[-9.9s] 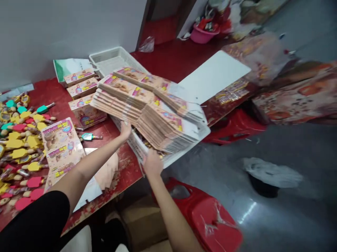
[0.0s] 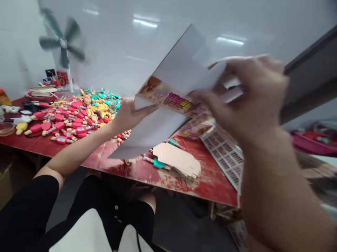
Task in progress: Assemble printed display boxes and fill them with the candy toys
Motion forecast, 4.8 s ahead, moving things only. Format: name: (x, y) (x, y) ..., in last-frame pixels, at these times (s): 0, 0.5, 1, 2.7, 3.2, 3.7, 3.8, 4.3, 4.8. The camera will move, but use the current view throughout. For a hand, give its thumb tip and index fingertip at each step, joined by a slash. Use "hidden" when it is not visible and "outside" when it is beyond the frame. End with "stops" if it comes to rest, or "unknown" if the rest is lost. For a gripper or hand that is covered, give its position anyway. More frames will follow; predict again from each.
printed display box with white interior: (168, 98) (133, 124) (108, 143) (98, 151) (103, 151) (117, 157) (115, 160) (111, 167) (114, 163)

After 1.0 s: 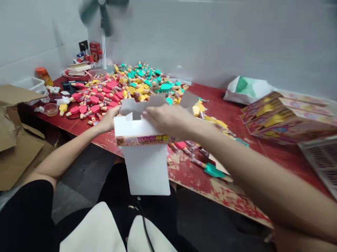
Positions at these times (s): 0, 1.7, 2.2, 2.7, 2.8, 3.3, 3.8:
printed display box with white interior: (147, 133) (133, 140) (142, 143) (156, 150) (154, 153) (149, 161) (152, 155)
right hand: (141, 113)/(147, 115) (141, 148)/(139, 142) (182, 140)/(182, 125) (185, 146)/(185, 131) (184, 149)/(180, 137) (169, 168)/(165, 152) (168, 169)/(163, 154)

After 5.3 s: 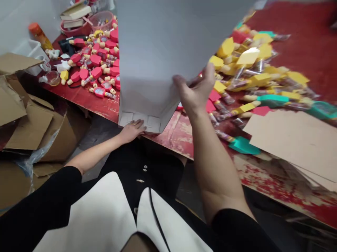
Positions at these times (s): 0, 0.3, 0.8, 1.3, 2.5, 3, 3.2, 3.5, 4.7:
printed display box with white interior: (150, 94) (144, 90) (170, 78) (170, 82) (170, 82) (170, 82) (172, 74) (168, 87) (167, 105)
tan cardboard insert: (295, 140) (295, 140) outside (225, 135) (190, 140) (199, 133) (336, 112) (289, 118) (183, 132)
left hand: (145, 133)/(147, 129) (145, 129)/(147, 126) (179, 129)/(180, 124) (181, 138)/(173, 133) (182, 155)/(168, 141) (178, 140)/(175, 129) (166, 104)/(165, 98) (155, 127)/(152, 126) (150, 131)/(148, 117)
right hand: (175, 78)/(187, 66) (186, 75)/(201, 58) (270, 148)/(285, 132) (219, 165)/(254, 154) (182, 151)/(194, 142) (210, 136)/(258, 115) outside unknown

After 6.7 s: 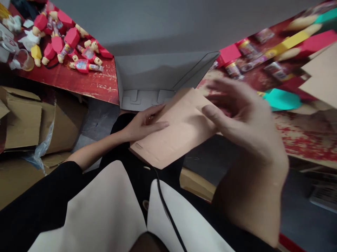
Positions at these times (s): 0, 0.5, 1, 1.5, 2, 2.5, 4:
tan cardboard insert: (174, 128) (170, 116) (168, 117) (175, 135) (163, 127) (177, 82) (147, 107)
left hand: (171, 124)/(173, 104) (156, 111)/(152, 96) (156, 113)/(151, 96) (171, 109)/(173, 84) (150, 106)/(145, 95) (129, 86)/(122, 55) (123, 100)/(111, 78)
right hand: (202, 109)/(207, 88) (166, 133)/(178, 113) (168, 132)/(177, 114) (180, 138)/(176, 121) (184, 135)/(218, 107) unknown

